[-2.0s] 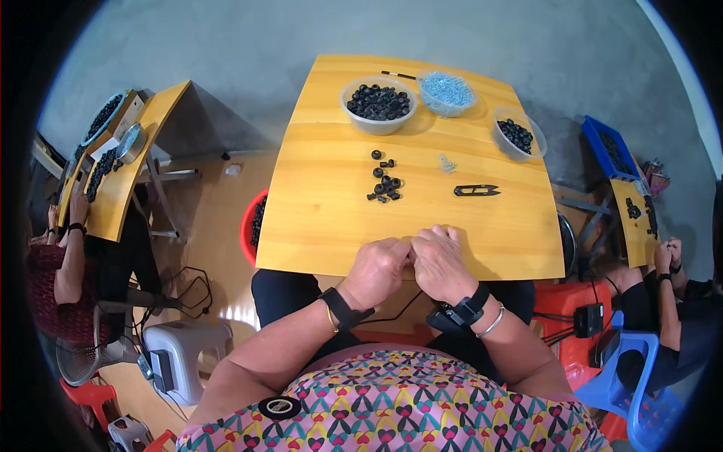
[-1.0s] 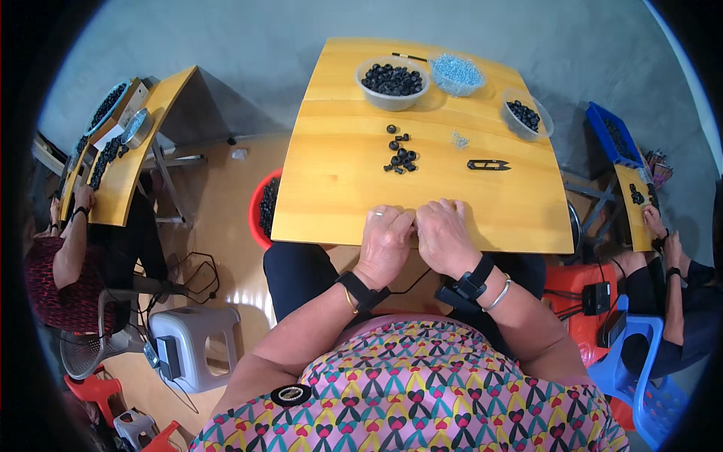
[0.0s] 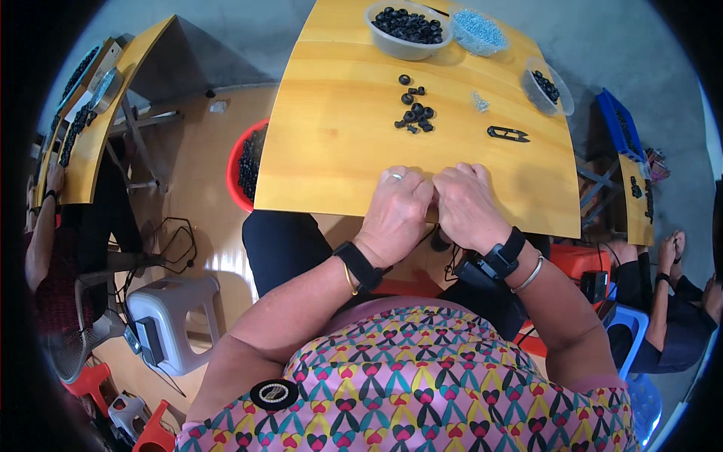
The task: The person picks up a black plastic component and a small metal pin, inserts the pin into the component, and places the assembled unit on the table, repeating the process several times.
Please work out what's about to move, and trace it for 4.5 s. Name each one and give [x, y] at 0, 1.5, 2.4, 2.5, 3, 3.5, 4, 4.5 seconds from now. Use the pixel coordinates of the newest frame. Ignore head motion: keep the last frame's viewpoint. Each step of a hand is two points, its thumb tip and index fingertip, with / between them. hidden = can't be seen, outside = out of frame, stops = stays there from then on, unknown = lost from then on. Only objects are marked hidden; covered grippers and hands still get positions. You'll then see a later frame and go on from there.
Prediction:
black plastic cap assembly: hidden [477, 206] [476, 196] [475, 189] [475, 182] hidden hidden hidden
left hand: [421, 201]/[424, 199] [466, 199]/[476, 209] [464, 184]/[474, 196] [466, 182]/[476, 194] [461, 173]/[472, 185] [430, 177]/[437, 188] [416, 175]/[423, 176] [416, 172]/[427, 174]
right hand: [442, 201]/[439, 205] [482, 213]/[485, 208] [481, 194]/[471, 185] [483, 188]/[469, 182] [483, 180]/[469, 173] [510, 144]/[506, 133] [451, 100]/[448, 90] [417, 98]/[401, 84]

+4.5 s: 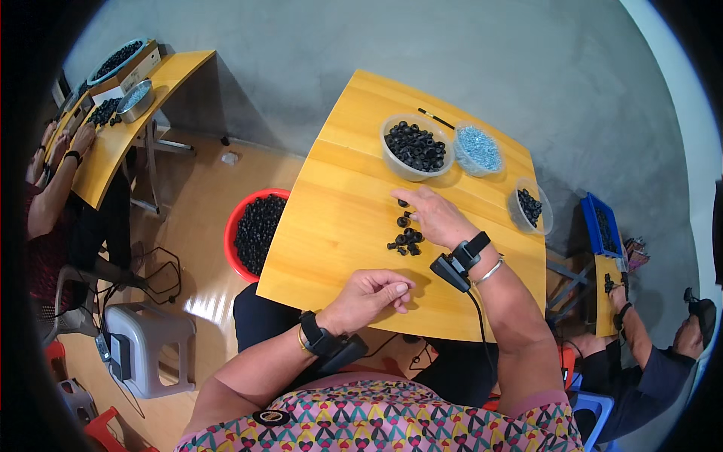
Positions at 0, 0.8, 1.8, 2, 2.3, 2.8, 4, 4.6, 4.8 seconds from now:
round black plastic cap: [402, 202] [432, 232] [432, 232] [432, 232] [436, 237] [445, 298] [438, 313] [410, 297] [411, 299]
small black plastic plunger: [407, 215] [444, 246] [457, 244] hidden hidden hidden hidden hidden hidden
right hand: [414, 215]/[404, 199] [440, 249]/[434, 226] [452, 235]/[446, 234] [442, 232]/[443, 227] [433, 246]/[435, 236] [440, 307]/[440, 287] [449, 317]/[448, 309] [470, 238]/[476, 232] [462, 235]/[467, 223]

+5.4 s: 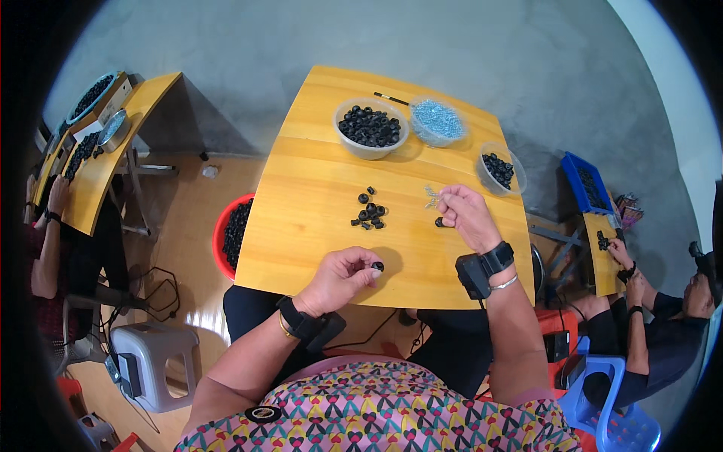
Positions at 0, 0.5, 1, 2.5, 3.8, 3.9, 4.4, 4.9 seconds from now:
round black plastic cap: [377, 267] [405, 278] [432, 322] [407, 311] [416, 312] [417, 312] [417, 314] [422, 318]
small black plastic plunger: hidden hidden [472, 322] hidden [442, 312] [441, 314] [435, 324] [434, 323]
small metal spring pin: [438, 198] [440, 277] [448, 323] hidden hidden hidden hidden hidden
left hand: [374, 274]/[379, 268] [401, 286]/[410, 275] [425, 332]/[433, 320] [398, 315]/[412, 307] [409, 319]/[421, 305] [409, 319]/[422, 305] [411, 323]/[421, 310] [415, 326]/[426, 313]
right hand: [445, 200]/[439, 200] [450, 280]/[444, 275] [460, 329]/[455, 318] [461, 297]/[448, 296] [441, 318]/[435, 306] [440, 322]/[441, 308] [434, 333]/[444, 323] [433, 330]/[443, 323]

